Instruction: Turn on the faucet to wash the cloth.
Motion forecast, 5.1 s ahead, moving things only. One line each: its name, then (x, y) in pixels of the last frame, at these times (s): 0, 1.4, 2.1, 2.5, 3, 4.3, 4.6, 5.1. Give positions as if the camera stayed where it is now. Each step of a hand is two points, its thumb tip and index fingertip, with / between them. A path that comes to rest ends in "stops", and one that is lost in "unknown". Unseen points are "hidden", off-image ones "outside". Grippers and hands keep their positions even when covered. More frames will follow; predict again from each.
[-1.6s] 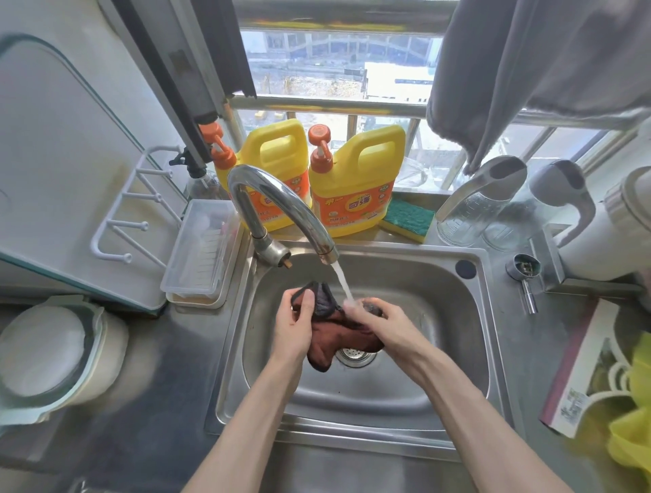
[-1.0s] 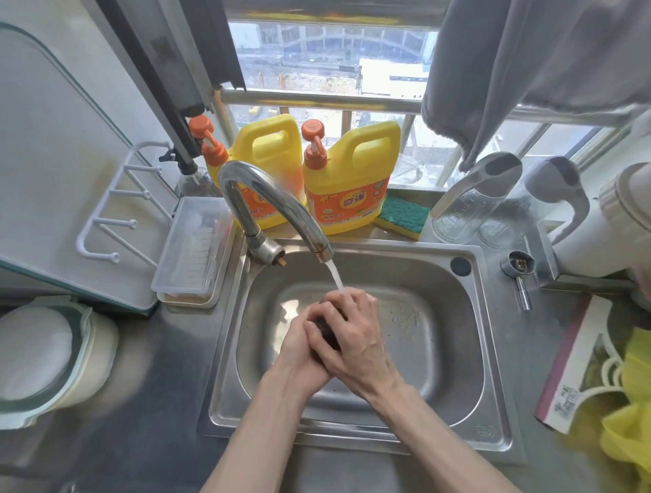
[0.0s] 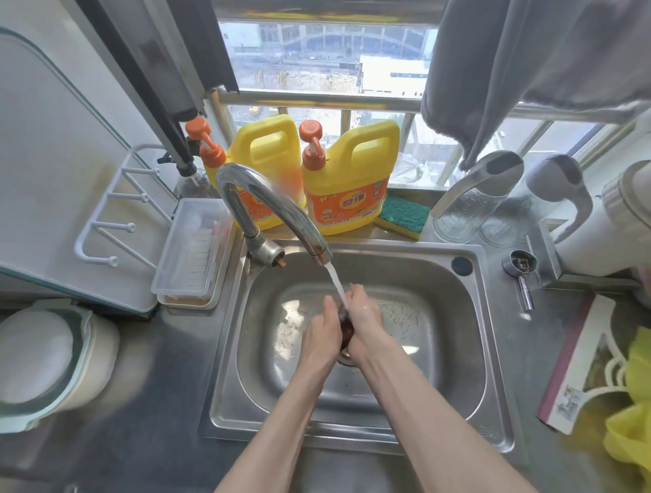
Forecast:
reddish-brown and dark gray cloth: (345, 325) (345, 324) (329, 339) (335, 330) (343, 321) (296, 349) (279, 329) (271, 331)
left hand: (326, 296)/(348, 325) (329, 314)/(335, 294) (336, 292)/(361, 304) (346, 317)/(361, 325) (329, 312)/(335, 305) (305, 321)/(307, 326) (283, 297)/(285, 303) (276, 297)/(277, 304)
right hand: (348, 289)/(343, 303) (356, 292)/(343, 305) (331, 308)/(328, 316) (343, 302)/(331, 323) (350, 302)/(337, 305) (267, 241)/(265, 264) (261, 243)/(283, 262) (265, 247)/(280, 273)

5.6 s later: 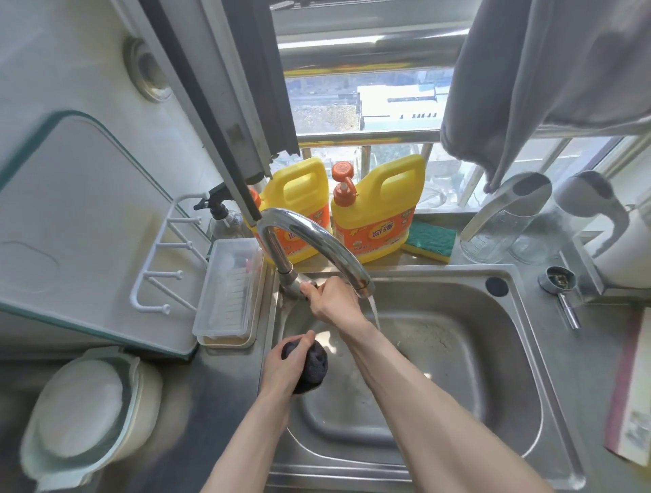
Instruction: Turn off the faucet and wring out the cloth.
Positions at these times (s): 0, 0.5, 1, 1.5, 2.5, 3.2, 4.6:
reddish-brown and dark gray cloth: (309, 366) (341, 356) (395, 351) (402, 346) (400, 359) (401, 365) (402, 351)
left hand: (312, 329)/(312, 336) (335, 335)/(342, 331) (375, 345)/(382, 339) (396, 377)/(371, 328) (397, 371)/(397, 332) (438, 368)/(425, 361) (410, 375)/(411, 374)
right hand: (301, 279)/(324, 288) (382, 318)/(368, 326) (411, 345)/(403, 340) (424, 318)/(421, 328) (428, 375)/(406, 349) (433, 376)/(393, 329) (386, 336)/(413, 363)

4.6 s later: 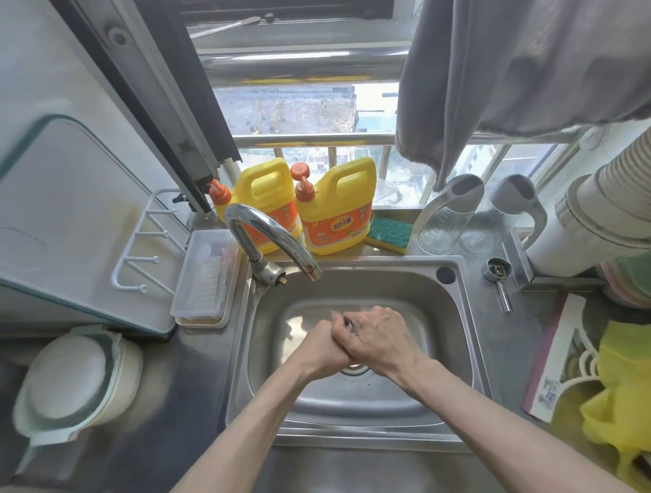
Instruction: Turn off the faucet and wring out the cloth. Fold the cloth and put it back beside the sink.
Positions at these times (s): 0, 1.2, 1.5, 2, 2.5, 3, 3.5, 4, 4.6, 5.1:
reddish-brown and dark gray cloth: (350, 327) (348, 343) (345, 343) (346, 349) (341, 326) (340, 331) (333, 347) (354, 359) (405, 384) (397, 375)
left hand: (357, 347)/(358, 347) (322, 314)/(333, 360) (328, 314)/(346, 350) (332, 318)/(333, 363) (341, 340)/(339, 318) (324, 319)/(328, 307) (330, 363)/(324, 327) (355, 343)/(357, 352) (301, 344)/(348, 347) (356, 376)/(362, 356)
right hand: (335, 314)/(359, 336) (353, 324)/(352, 345) (349, 313)/(353, 332) (344, 321)/(346, 348) (352, 346)/(356, 326) (363, 342)/(362, 325) (372, 341)/(354, 324) (366, 365)/(352, 358) (410, 321)/(382, 344) (438, 351)/(435, 315)

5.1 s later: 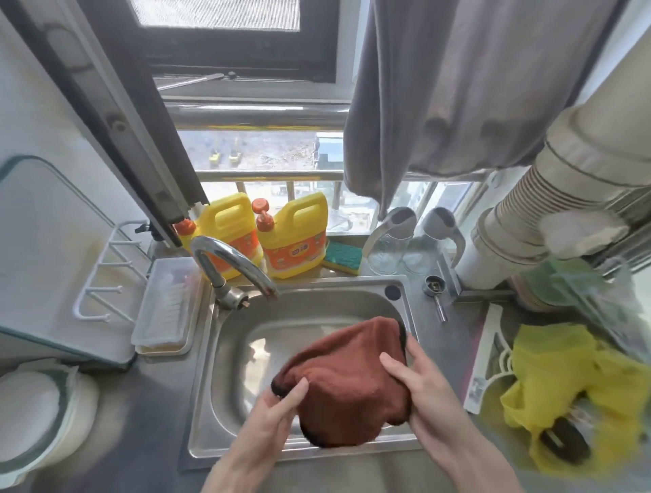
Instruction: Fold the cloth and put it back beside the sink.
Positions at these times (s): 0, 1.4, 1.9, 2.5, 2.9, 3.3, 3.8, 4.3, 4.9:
reddish-brown and dark gray cloth: (346, 380) (271, 382) (264, 367) (278, 377) (243, 355) (231, 415) (137, 417) (134, 394) (131, 395)
left hand: (311, 384)/(318, 368) (205, 359)/(211, 340) (188, 377)/(196, 374) (225, 388)/(237, 372) (229, 355)/(248, 346) (218, 392)/(227, 384) (128, 436)/(122, 425) (157, 418)/(150, 391) (145, 413)/(139, 380)
right hand: (377, 355)/(376, 326) (331, 367)/(325, 340) (331, 340)/(321, 342) (320, 345)/(316, 339) (233, 417)/(206, 366) (246, 396)/(244, 395) (151, 404)/(156, 375) (182, 444)/(173, 399) (180, 439)/(175, 404)

